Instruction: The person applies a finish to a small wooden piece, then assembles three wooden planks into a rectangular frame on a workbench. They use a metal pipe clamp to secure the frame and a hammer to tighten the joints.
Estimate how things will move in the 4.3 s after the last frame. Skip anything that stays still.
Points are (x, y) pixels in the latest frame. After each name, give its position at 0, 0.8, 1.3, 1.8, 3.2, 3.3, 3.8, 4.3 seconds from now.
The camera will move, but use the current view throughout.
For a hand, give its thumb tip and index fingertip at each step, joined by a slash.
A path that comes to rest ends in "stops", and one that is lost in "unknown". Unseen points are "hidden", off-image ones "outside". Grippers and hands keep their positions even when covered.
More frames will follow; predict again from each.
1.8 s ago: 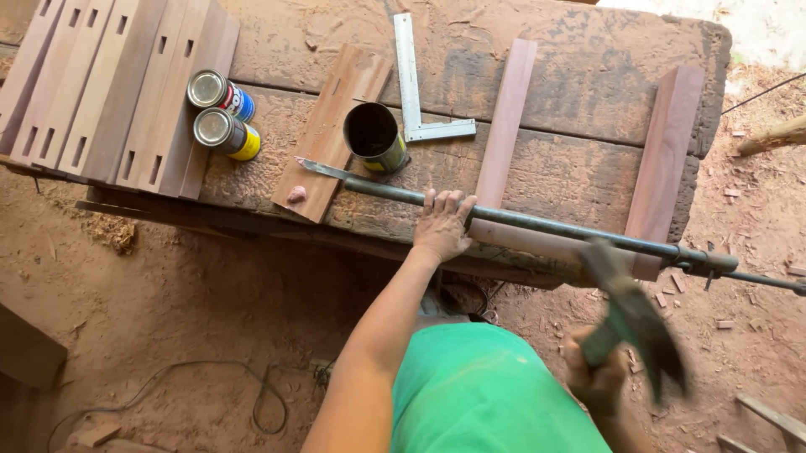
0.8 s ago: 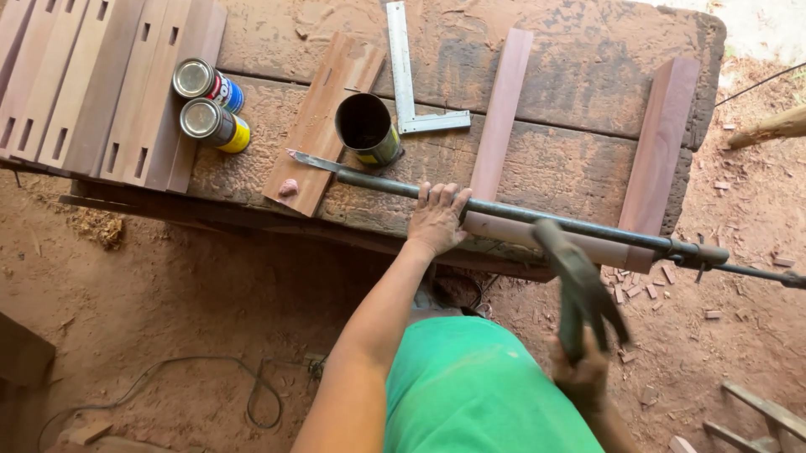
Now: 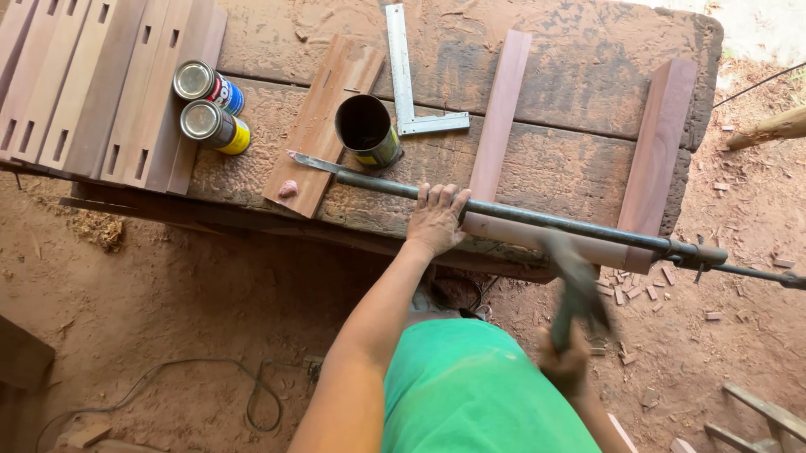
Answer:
claw hammer: (573, 292) (516, 269) (515, 264) (519, 267) (535, 286) (556, 290) (571, 288) (557, 319)
left hand: (465, 234)/(463, 187) (464, 231)/(462, 186) (458, 230)/(463, 187) (458, 229)/(463, 188) (440, 225)/(453, 183) (400, 187)/(418, 163) (368, 129)/(365, 134) (373, 153)/(368, 157)
right hand: (541, 332)/(544, 333) (521, 322)/(529, 337) (523, 314)/(527, 324) (525, 316)/(531, 325) (535, 343)/(541, 352) (552, 347)/(562, 357) (555, 339)/(551, 365) (539, 345)/(532, 358)

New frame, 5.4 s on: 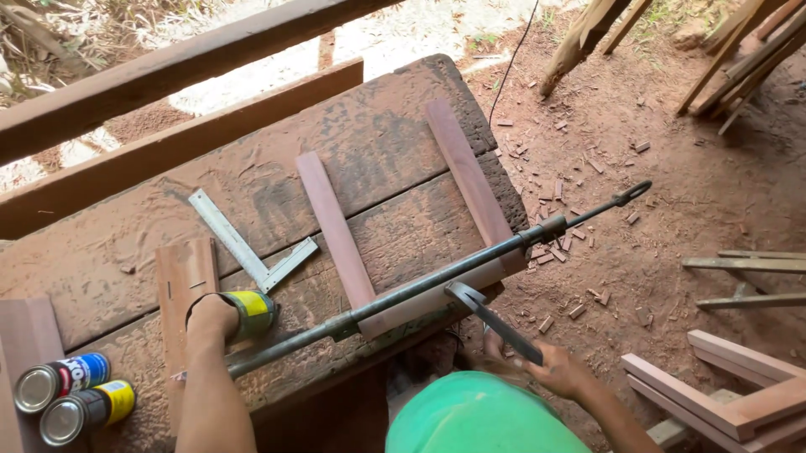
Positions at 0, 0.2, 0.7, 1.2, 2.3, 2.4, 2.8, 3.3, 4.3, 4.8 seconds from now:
claw hammer: (494, 322) (493, 318) (491, 319) (501, 308) (559, 301) (559, 302) (559, 301) (556, 299) (532, 271) (539, 278)
small metal nail: hidden hidden (161, 347) (415, 325) (470, 262) (469, 261) stops
left hand: (228, 312)/(224, 317) (228, 309)/(228, 310) (164, 333)/(163, 347) (412, 324)/(421, 330) (473, 264)/(472, 259) (472, 264)/(470, 260) (470, 264)/(469, 260) (471, 264)/(470, 260) (466, 267)/(466, 260) (439, 289)/(421, 248)
right hand: (519, 358)/(527, 364) (516, 357)/(517, 356) (524, 358)/(524, 356) (539, 351)/(536, 342) (591, 349)/(588, 336) (590, 349)/(589, 335) (592, 350)/(591, 336) (590, 347)/(588, 336) (568, 323)/(563, 312) (567, 326)/(570, 327)

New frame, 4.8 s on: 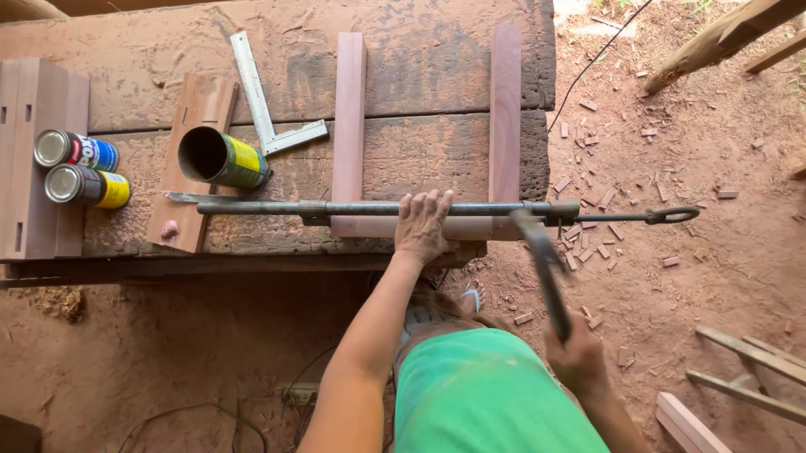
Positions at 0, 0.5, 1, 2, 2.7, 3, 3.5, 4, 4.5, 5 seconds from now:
claw hammer: (547, 271) (612, 287) (591, 293) (535, 265) (538, 259) (724, 403) (624, 284) (541, 258) (527, 262) (595, 313)
left hand: (447, 237)/(448, 188) (464, 253)/(462, 245) (485, 222)/(490, 223) (491, 233)/(490, 223) (448, 226)/(456, 196) stops
right hand: (547, 327)/(551, 331) (583, 352)/(591, 353) (574, 360)/(575, 366) (543, 329)/(549, 315) (542, 317)/(550, 320) (623, 374)/(636, 352) (578, 335)/(578, 329) (537, 318)/(544, 324) (529, 311)/(535, 322) (558, 332)/(556, 336)

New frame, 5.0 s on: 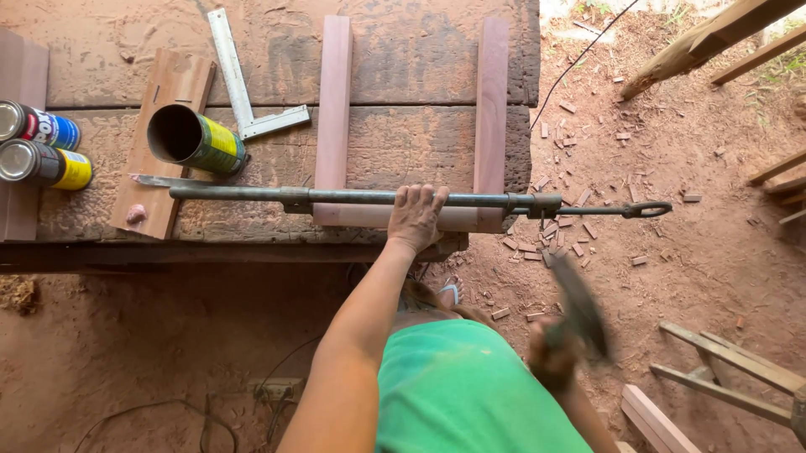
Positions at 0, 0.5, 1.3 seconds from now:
claw hammer: (573, 308) (674, 406) (518, 260)
right hand: (538, 326)/(535, 330) (589, 361)/(596, 350) (511, 309)/(516, 315)

